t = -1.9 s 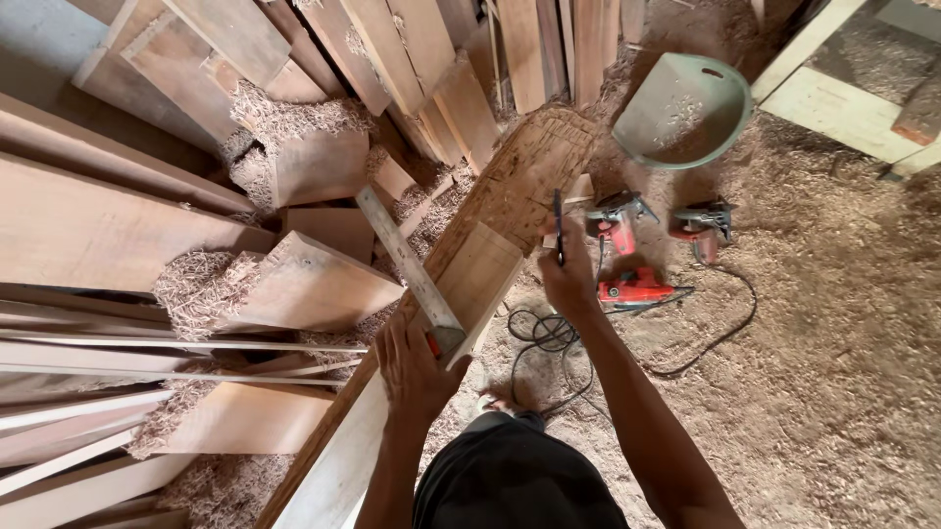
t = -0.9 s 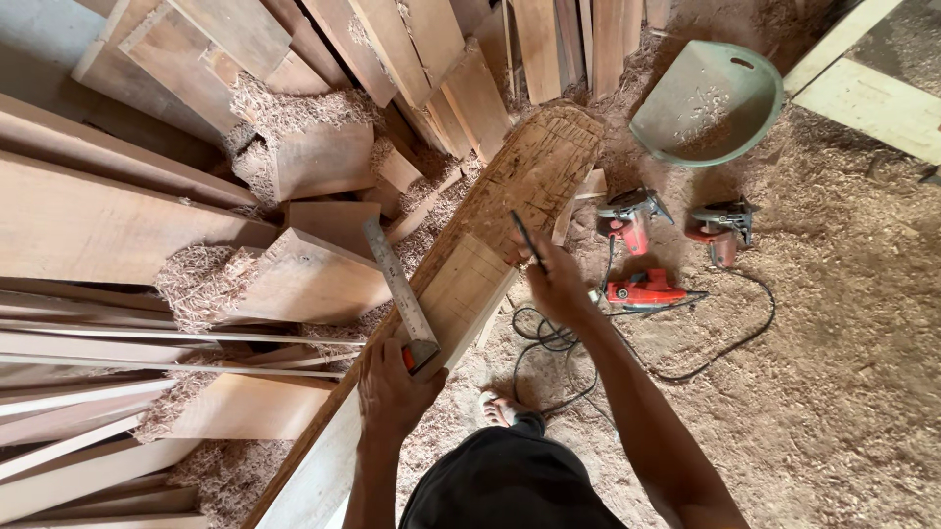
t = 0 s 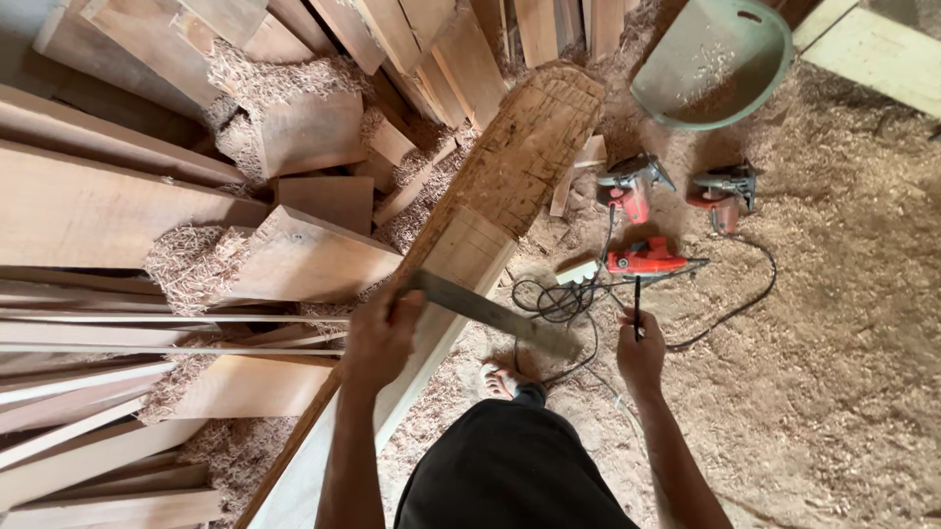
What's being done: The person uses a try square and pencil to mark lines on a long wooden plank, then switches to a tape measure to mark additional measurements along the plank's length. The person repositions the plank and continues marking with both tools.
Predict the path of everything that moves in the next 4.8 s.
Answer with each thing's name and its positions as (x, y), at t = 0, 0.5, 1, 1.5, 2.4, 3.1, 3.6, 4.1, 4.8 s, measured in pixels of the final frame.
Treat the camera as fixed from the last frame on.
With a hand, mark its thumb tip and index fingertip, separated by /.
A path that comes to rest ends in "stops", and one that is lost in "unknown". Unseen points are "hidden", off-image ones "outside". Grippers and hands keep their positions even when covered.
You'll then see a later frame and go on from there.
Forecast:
metal try square with orange handle: (478, 309) (485, 276) (495, 274) (500, 270) (505, 271) (505, 269) (503, 272) (489, 299) (496, 306)
black pencil: (637, 307) (611, 319) (603, 313) (605, 314) (592, 310) (566, 274) (555, 281) (591, 307) (593, 337)
left hand: (412, 300)/(410, 311) (483, 288)/(465, 292) (488, 301)/(473, 293) (491, 297)/(476, 291) (495, 297)/(483, 293) (495, 292)/(483, 281) (491, 296)/(479, 285) (477, 324)/(465, 315) (485, 330)/(471, 322)
right hand: (628, 313)/(627, 298) (603, 323)/(602, 309) (593, 317)/(594, 308) (595, 319)/(593, 309) (582, 295)/(560, 298) (551, 249)/(537, 249) (541, 253)/(530, 262) (577, 288)/(556, 294) (578, 319)/(557, 324)

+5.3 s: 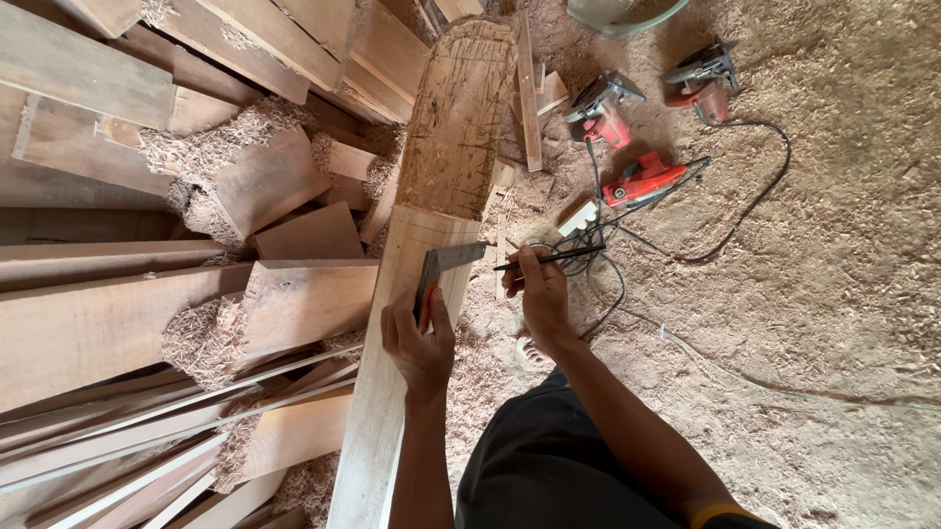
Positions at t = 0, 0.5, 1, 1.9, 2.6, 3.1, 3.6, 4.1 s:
metal try square with orange handle: (438, 262) (436, 263) (432, 256) (420, 340) (420, 360) (420, 357) (414, 354) (410, 347)
black pencil: (550, 257) (511, 246) (516, 234) (559, 292) (553, 353) (547, 358) (531, 358) (489, 336)
left hand: (437, 290)/(420, 290) (438, 291)/(421, 290) (432, 282)/(413, 281) (413, 367)/(396, 365) (417, 380)/(396, 381) (418, 376)/(395, 375) (413, 375)/(392, 374) (411, 369)/(391, 367)
right hand: (527, 247)/(508, 261) (490, 232)/(468, 240) (495, 206)/(479, 220) (533, 276)/(515, 289) (525, 339)/(509, 352) (521, 343)/(503, 356) (503, 344)/(488, 354) (456, 321)/(444, 320)

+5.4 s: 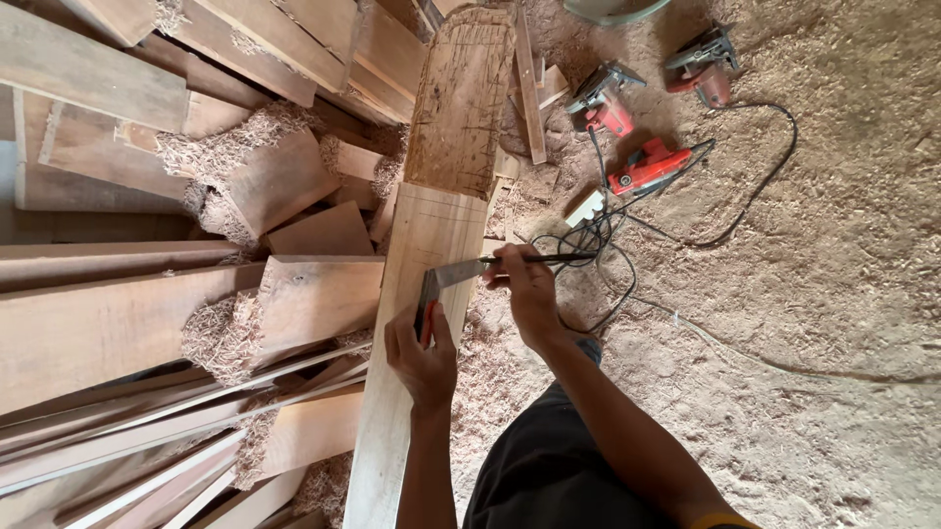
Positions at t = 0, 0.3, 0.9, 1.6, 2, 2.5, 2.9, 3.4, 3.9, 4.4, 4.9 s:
metal try square with orange handle: (440, 279) (439, 272) (442, 266) (443, 256) (442, 277) (477, 520) outside outside outside outside outside
black pencil: (537, 259) (540, 258) (530, 253) (518, 226) (514, 238) (692, 476) outside outside outside outside outside
left hand: (437, 307)/(419, 304) (439, 296)/(420, 294) (441, 291)/(423, 289) (441, 281)/(427, 279) (443, 299)/(427, 295) outside outside outside outside outside outside
right hand: (509, 244)/(491, 253) (511, 243)/(495, 254) (497, 236)/(482, 250) (490, 203)/(480, 220) (475, 228)/(459, 244) (669, 473)/(651, 468) outside outside outside outside outside

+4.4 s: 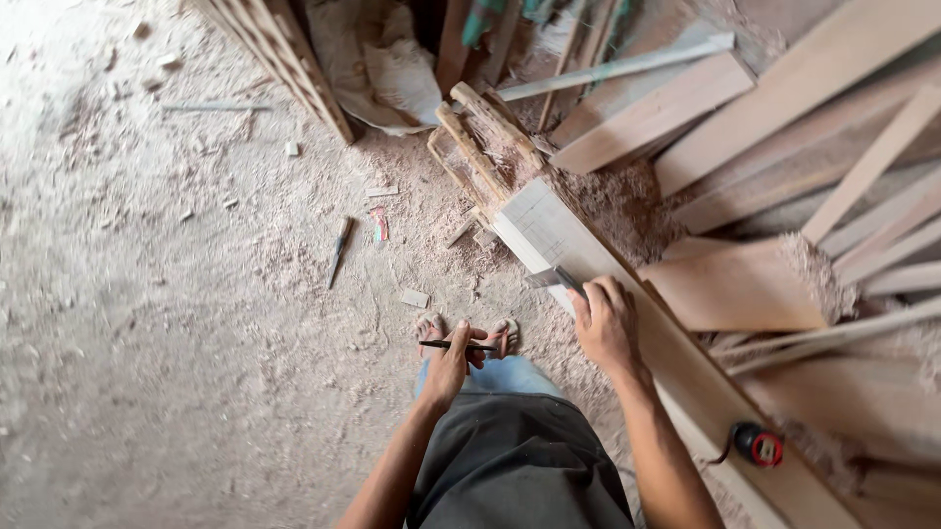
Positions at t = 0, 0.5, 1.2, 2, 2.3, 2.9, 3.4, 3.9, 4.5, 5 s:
black pencil: (457, 345) (515, 366) (504, 324) (488, 288) (492, 291) (504, 284) (494, 292) (501, 300) (498, 288) (485, 284)
left hand: (464, 321)/(486, 336) (532, 345)/(540, 353) (519, 308)/(522, 305) (489, 258)/(503, 265) (489, 262)/(502, 267) (505, 263)/(513, 265) (504, 277)/(521, 276) (512, 286)/(525, 287) (511, 272)/(524, 271) (487, 256)/(504, 266)

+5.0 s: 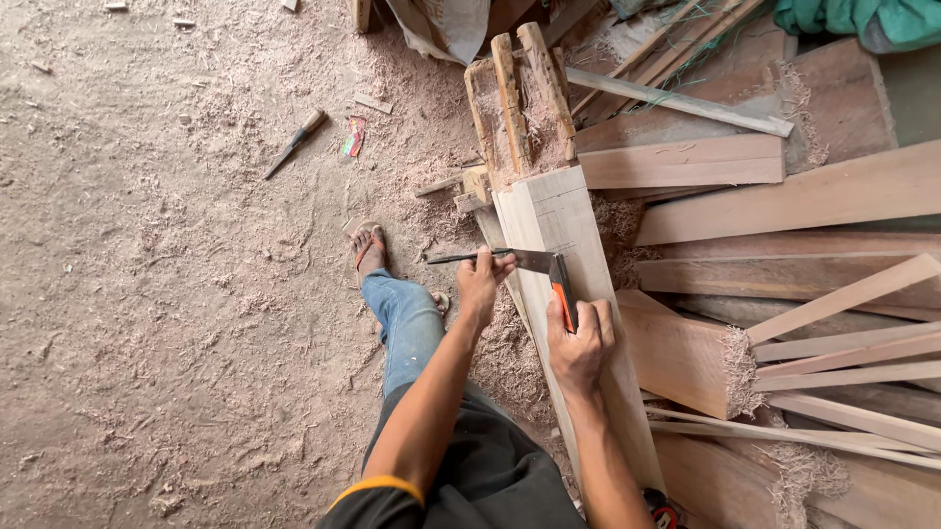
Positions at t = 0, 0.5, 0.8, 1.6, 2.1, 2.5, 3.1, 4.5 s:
metal try square with orange handle: (551, 266) (552, 268) (558, 274) (539, 237) (541, 234) (538, 228) (541, 229) (542, 221)
black pencil: (468, 256) (487, 253) (501, 264) (481, 286) (478, 253) (461, 221) (473, 221) (474, 222)
left hand: (484, 224)/(498, 244) (502, 231)/(505, 247) (529, 257)/(534, 265) (505, 278)/(506, 286) (502, 238)/(507, 234) (477, 187)/(487, 205) (484, 197)/(490, 225) (492, 196)/(503, 206)
right hand: (556, 298)/(568, 316) (556, 301)/(572, 313) (560, 306)/(563, 303) (547, 272)/(561, 278) (547, 266)/(561, 276) (543, 260)/(558, 275) (546, 261)/(560, 277) (542, 247)/(556, 259)

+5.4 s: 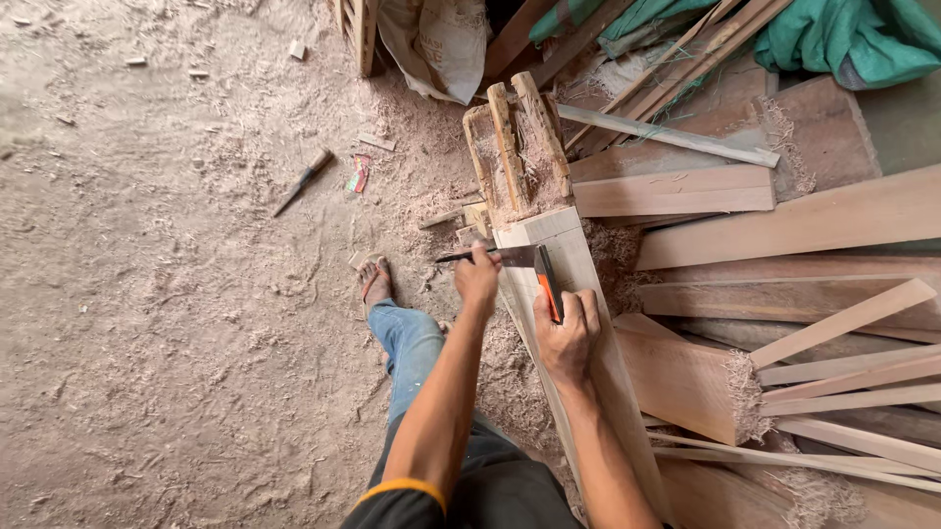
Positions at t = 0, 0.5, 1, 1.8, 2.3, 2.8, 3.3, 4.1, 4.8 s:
metal try square with orange handle: (535, 260) (563, 290) (595, 395) (513, 168) (656, 266) (674, 336) (769, 477) outside outside
black pencil: (470, 256) (475, 262) (513, 382) (466, 208) (554, 375) (660, 508) outside outside hidden
left hand: (476, 230)/(489, 248) (502, 248)/(518, 267) (531, 386)/(537, 414) (484, 242)/(491, 257) (529, 375)/(547, 380) (536, 420)/(579, 421) (591, 498)/(661, 490) outside outside
right hand: (540, 286)/(553, 302) (555, 305)/(567, 318) (581, 415)/(583, 420) (608, 398)/(617, 381) (541, 391)/(574, 376) (654, 490)/(631, 470) outside outside outside

